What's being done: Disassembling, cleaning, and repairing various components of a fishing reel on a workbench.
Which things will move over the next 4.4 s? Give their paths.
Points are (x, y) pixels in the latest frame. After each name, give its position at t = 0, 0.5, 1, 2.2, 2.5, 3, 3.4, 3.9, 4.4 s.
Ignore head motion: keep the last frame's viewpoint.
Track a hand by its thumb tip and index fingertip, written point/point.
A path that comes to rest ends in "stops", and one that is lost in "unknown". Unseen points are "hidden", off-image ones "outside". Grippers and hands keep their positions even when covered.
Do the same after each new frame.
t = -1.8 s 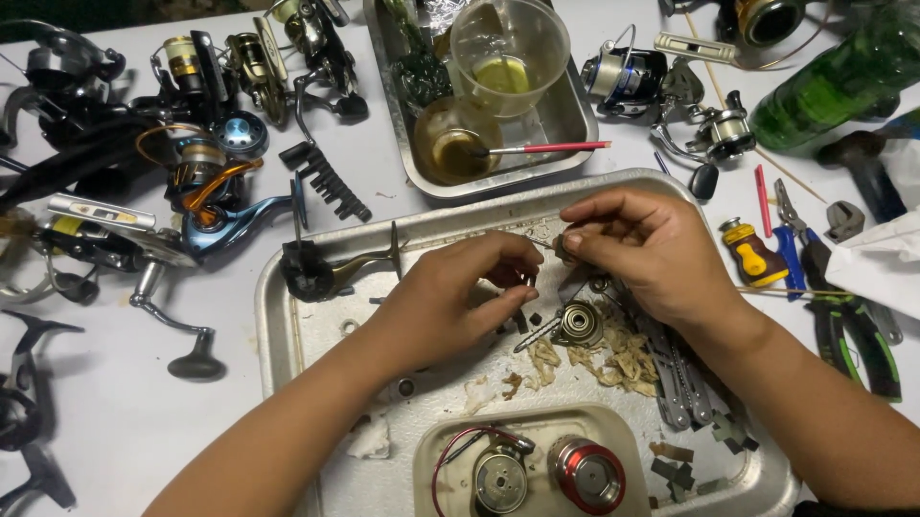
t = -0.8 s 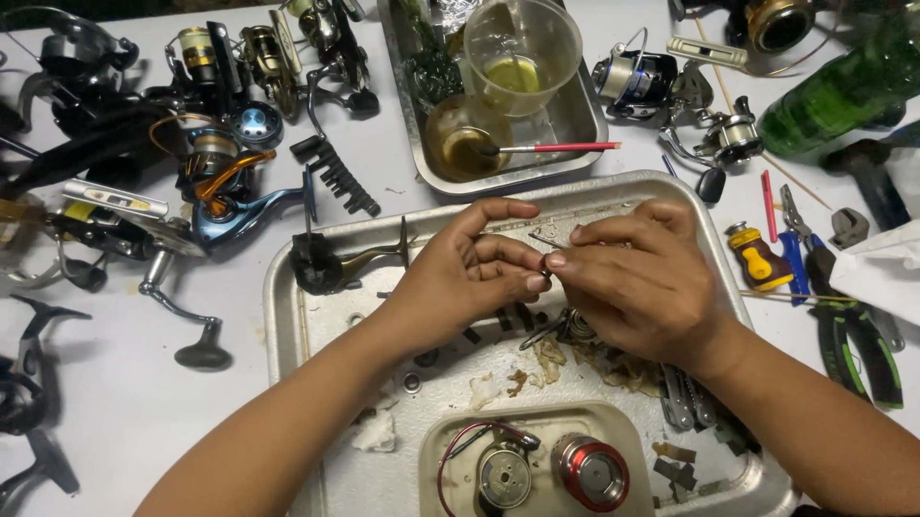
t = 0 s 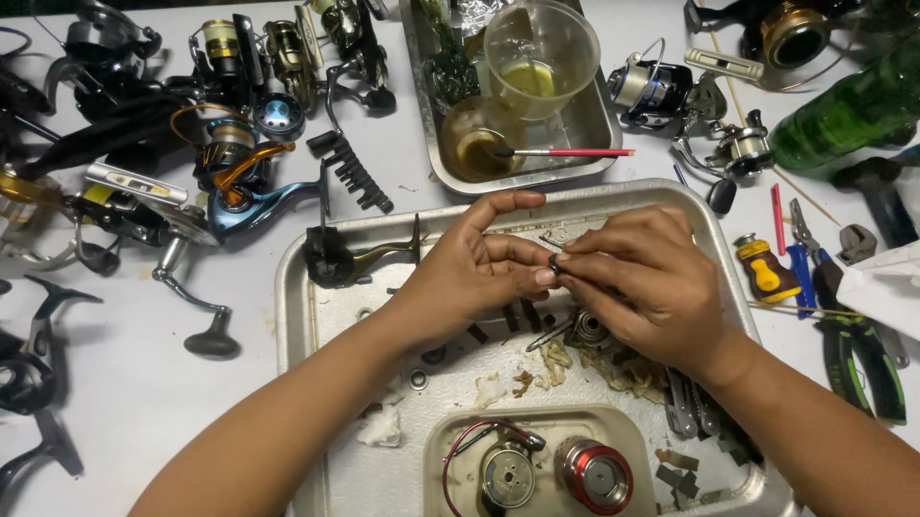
left hand: (550, 281)/(542, 200) (550, 303)/(546, 203) (554, 307)/(546, 195) (556, 295)/(555, 285) (551, 302)/(551, 290) (554, 303)/(553, 290) (559, 292)/(562, 281) (558, 282)/(558, 270) (557, 282)/(560, 276)
right hand: (564, 272)/(563, 264) (566, 297)/(566, 289) (561, 303)/(557, 281) (552, 293)/(559, 279) (547, 302)/(544, 278) (555, 300)/(553, 283) (570, 280)/(549, 265) (568, 280)/(565, 262) (563, 283)/(549, 260)

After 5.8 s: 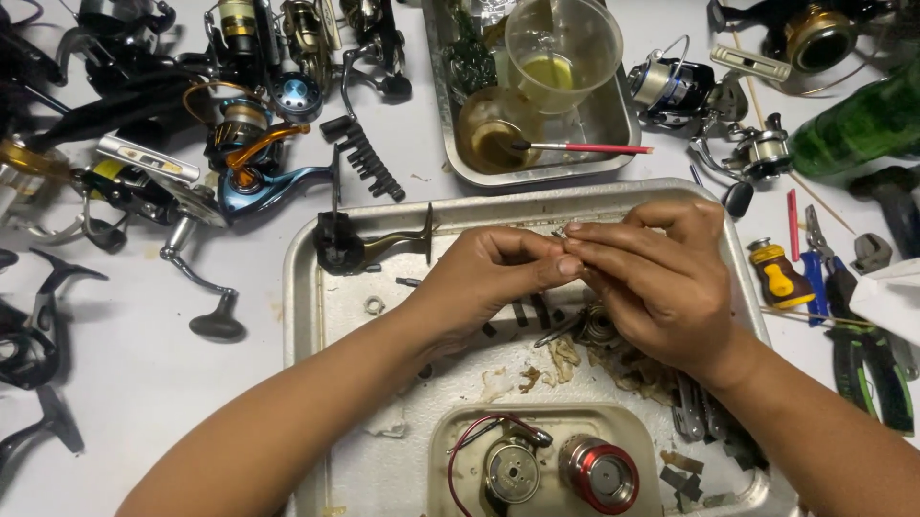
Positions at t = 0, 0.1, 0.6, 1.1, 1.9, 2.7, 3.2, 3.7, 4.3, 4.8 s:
left hand: (574, 273)/(579, 261) (578, 277)/(581, 266) (574, 277)/(576, 267) (576, 281)/(580, 271) (577, 278)/(583, 267) (578, 282)/(582, 271) (579, 285)/(583, 274) (580, 294)/(585, 276) stops
right hand: (578, 266)/(577, 243) (584, 267)/(573, 246) (578, 267)/(576, 244) (581, 276)/(588, 259) (587, 280)/(607, 268) (589, 285)/(606, 270) (587, 284)/(600, 269) (578, 288)/(586, 271) (580, 285)/(583, 255) (583, 283)/(582, 262)

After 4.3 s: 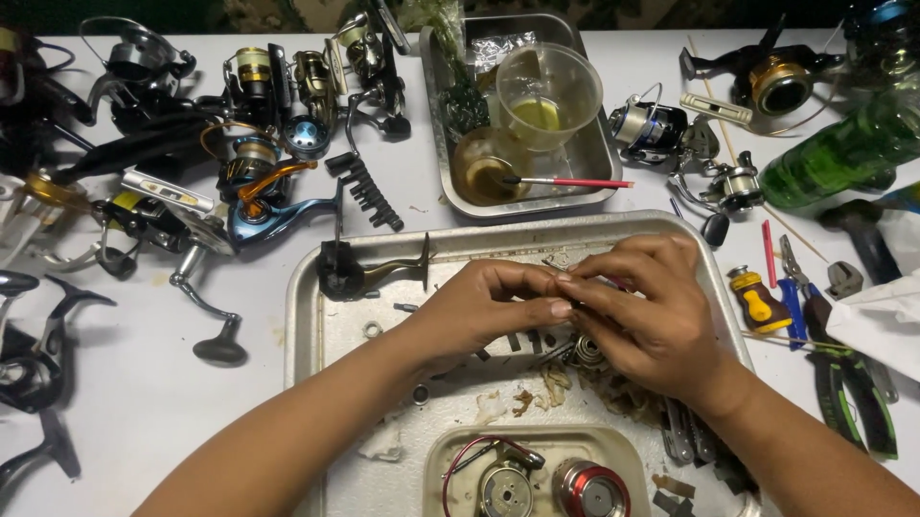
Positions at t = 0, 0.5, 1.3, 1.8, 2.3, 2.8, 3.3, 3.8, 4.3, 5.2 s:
left hand: (565, 313)/(574, 297) (565, 319)/(574, 297) (566, 319)/(566, 308) (566, 321)/(568, 309) (567, 320)/(570, 308) (564, 309)/(568, 299) (566, 311)/(569, 298) (565, 318)/(564, 309) stops
right hand: (566, 308)/(567, 280) (569, 306)/(567, 287) (568, 317)/(571, 298) (568, 318)/(574, 303) (571, 319)/(577, 304) (564, 309)/(559, 285) (564, 313)/(568, 292) (568, 326)/(565, 306) stops

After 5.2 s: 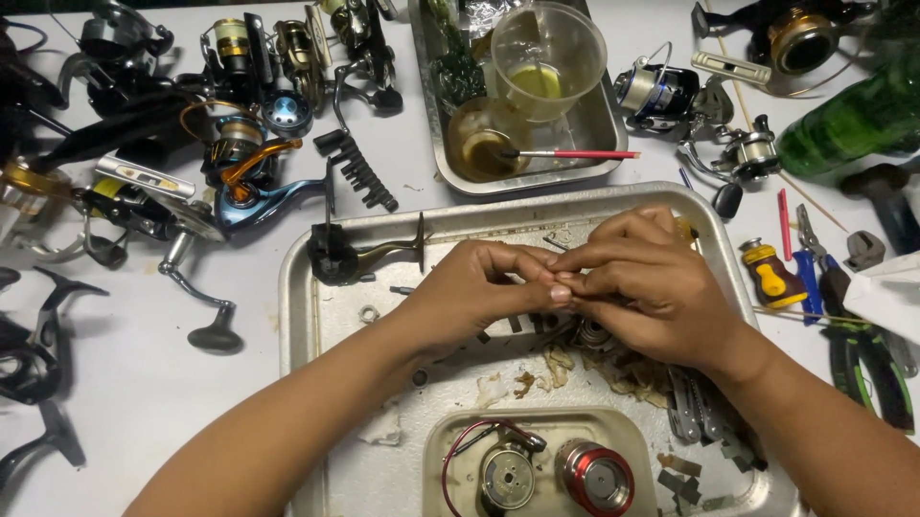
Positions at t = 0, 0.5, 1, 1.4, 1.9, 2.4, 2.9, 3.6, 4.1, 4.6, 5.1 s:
small metal reel part: hidden hidden hidden hidden (566, 272) (564, 271) (567, 277) (565, 282) (539, 296) (563, 283) (562, 283)
small dark sandpaper scrap: hidden hidden hidden hidden (572, 272) (569, 277) (571, 277) (573, 276) (548, 285) hidden hidden
left hand: (565, 299)/(563, 291) (566, 304)/(562, 296) (563, 300)/(564, 297) (563, 304)/(565, 299) (556, 276)/(561, 274) (558, 279)/(561, 272) (566, 288)/(573, 270) (565, 294)/(561, 284) (547, 319)/(548, 306) (559, 295)/(566, 282) (558, 294)/(557, 284)
right hand: (564, 304)/(570, 290) (566, 308)/(575, 298) (569, 302)/(578, 300) (564, 308)/(584, 304) (576, 279)/(562, 267) (568, 283)/(570, 271) (569, 288)/(563, 267) (571, 295)/(592, 260) (550, 320)/(541, 294) (561, 293)/(573, 273) (563, 293)/(574, 269)

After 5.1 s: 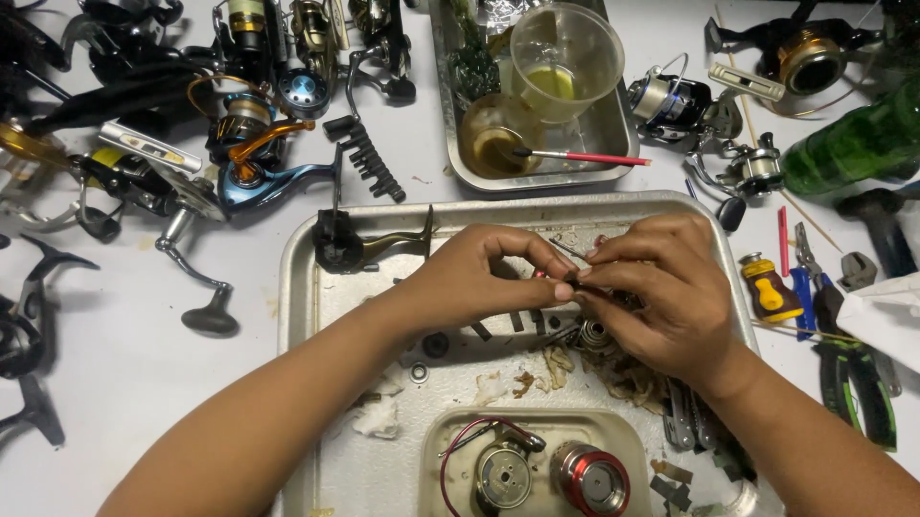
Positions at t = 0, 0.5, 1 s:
small metal reel part: (572, 284) (567, 304) hidden
left hand: (568, 295)/(566, 285) (563, 320)/(564, 302) (563, 327)/(555, 316)
right hand: (572, 295)/(585, 271) (568, 322)/(577, 300) (570, 319)/(559, 297)

